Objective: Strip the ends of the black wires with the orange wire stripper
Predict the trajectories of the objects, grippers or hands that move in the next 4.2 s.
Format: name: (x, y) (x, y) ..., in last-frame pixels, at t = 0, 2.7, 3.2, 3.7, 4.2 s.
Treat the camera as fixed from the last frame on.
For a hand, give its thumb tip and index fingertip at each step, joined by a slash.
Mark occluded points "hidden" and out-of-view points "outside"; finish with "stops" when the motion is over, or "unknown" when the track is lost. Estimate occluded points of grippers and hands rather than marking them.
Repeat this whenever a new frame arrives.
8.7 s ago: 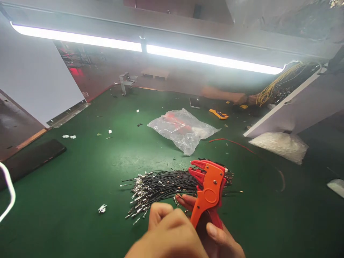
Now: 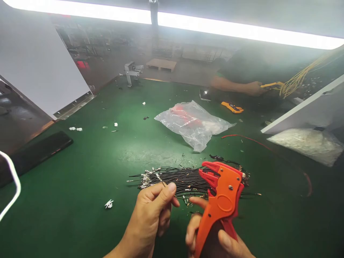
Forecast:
orange and red wire stripper: (223, 204) (212, 225) (212, 227) (212, 229) (212, 232)
black wire with metal terminal: (166, 186) (173, 190) (173, 191) (171, 193) (167, 192)
left hand: (174, 180)/(174, 206) (172, 188)/(179, 185) (176, 187)/(176, 195) (176, 188)/(175, 197) (172, 190)/(174, 201)
right hand: (222, 231)/(196, 199) (208, 218)/(181, 228) (197, 227)/(181, 245) (188, 233)/(180, 232) (176, 214)/(169, 211)

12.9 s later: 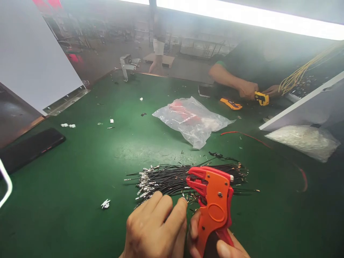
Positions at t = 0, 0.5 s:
black wire with metal terminal: (187, 201) (192, 208)

